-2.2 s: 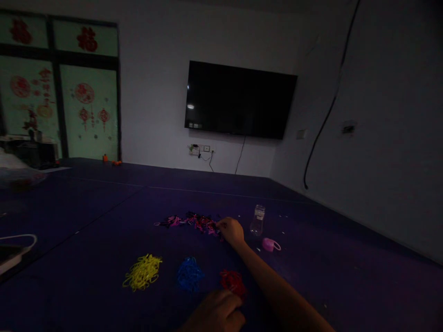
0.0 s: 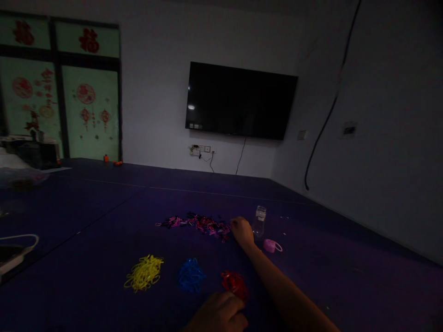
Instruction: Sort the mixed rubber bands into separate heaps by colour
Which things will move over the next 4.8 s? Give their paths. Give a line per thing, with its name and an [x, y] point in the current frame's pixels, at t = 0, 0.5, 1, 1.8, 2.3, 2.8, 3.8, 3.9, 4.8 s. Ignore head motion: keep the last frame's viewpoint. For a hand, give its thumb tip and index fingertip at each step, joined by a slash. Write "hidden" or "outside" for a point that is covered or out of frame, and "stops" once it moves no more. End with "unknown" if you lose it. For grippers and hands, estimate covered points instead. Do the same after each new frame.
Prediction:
left hand: [242, 329]/[242, 325] [242, 328]/[242, 324] [242, 324]/[240, 323] [243, 322]/[241, 321] [239, 320]/[242, 312] [241, 321]/[243, 319] [243, 323]/[241, 323] [241, 322]/[240, 319] [243, 325]/[238, 325]
right hand: [234, 222]/[230, 222] [236, 227]/[229, 223] [233, 221]/[227, 215] [227, 238]/[225, 240] [226, 217]/[229, 221] [231, 211]/[232, 222] [236, 237]/[234, 238] [236, 238]/[234, 238] [230, 240]/[229, 238]

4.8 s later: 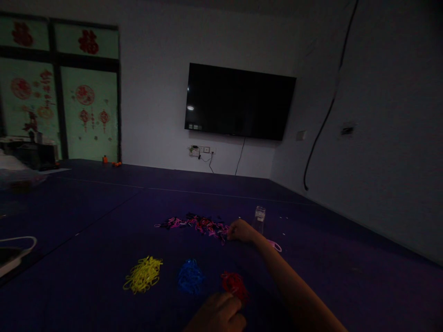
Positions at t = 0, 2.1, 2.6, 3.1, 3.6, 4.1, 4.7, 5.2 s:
right hand: [230, 240]/[229, 239] [208, 225]/[209, 229] [215, 227]/[214, 228] [222, 220]/[218, 222] [225, 218]/[220, 218] [218, 226]/[215, 226] [220, 224]/[216, 221] [219, 226]/[217, 226]

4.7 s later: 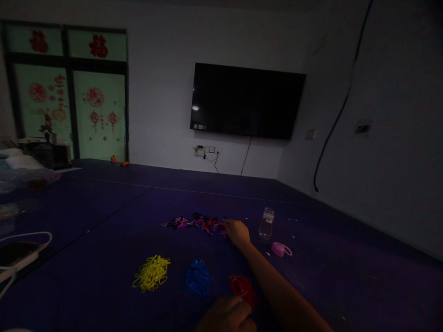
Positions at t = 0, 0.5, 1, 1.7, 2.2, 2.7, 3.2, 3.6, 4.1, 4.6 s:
left hand: [247, 326]/[247, 326] [253, 328]/[248, 329] [247, 326]/[245, 324] [251, 326]/[246, 327] [250, 326]/[248, 324] [248, 327]/[256, 314] [251, 327]/[250, 325] outside stops
right hand: [226, 225]/[222, 222] [226, 227]/[224, 227] [233, 215]/[231, 218] [221, 227]/[218, 229] [215, 225]/[213, 228] [203, 268]/[200, 264] [219, 226]/[217, 227] [221, 231]/[217, 230] [220, 229]/[221, 231] [225, 215]/[228, 221]

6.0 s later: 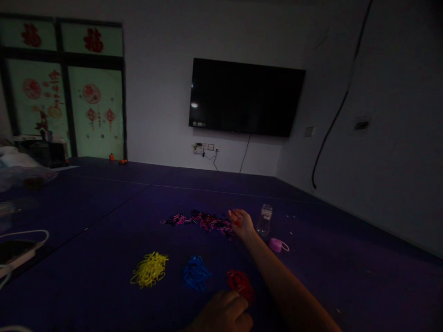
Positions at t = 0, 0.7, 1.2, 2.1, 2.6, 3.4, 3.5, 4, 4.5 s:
right hand: [235, 211]/[236, 212] [215, 227]/[213, 230] [224, 210]/[224, 214] [215, 210]/[216, 222] [210, 230]/[202, 225] [210, 229]/[210, 230] [211, 230]/[209, 231] [215, 219]/[210, 221] [221, 219]/[217, 220]

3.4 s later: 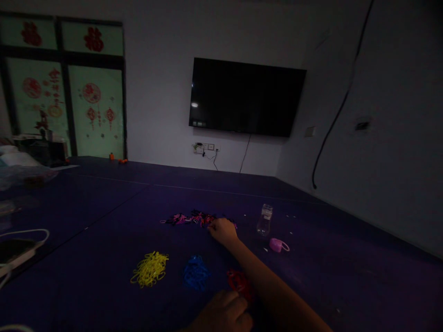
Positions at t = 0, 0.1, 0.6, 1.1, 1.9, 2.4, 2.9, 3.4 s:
left hand: [247, 326]/[240, 326] [248, 323]/[239, 325] [250, 322]/[241, 324] [248, 321]/[244, 322] [248, 327]/[241, 324] [250, 329]/[247, 322] outside/[246, 321] outside/[236, 304]
right hand: [210, 228]/[210, 230] [211, 229]/[209, 231] [215, 219]/[211, 221] [222, 218]/[217, 220] [214, 228]/[212, 231] [228, 238]/[226, 242] [238, 248]/[230, 252] [243, 247]/[225, 245]

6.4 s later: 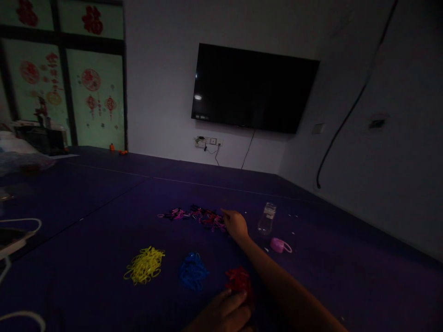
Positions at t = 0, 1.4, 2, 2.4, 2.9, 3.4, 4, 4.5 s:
right hand: [226, 217]/[218, 211] [218, 227]/[210, 225] [216, 230]/[204, 226] [214, 230]/[203, 225] [214, 228]/[203, 224] [214, 229]/[204, 225] [209, 230]/[202, 217] [211, 227]/[203, 224]

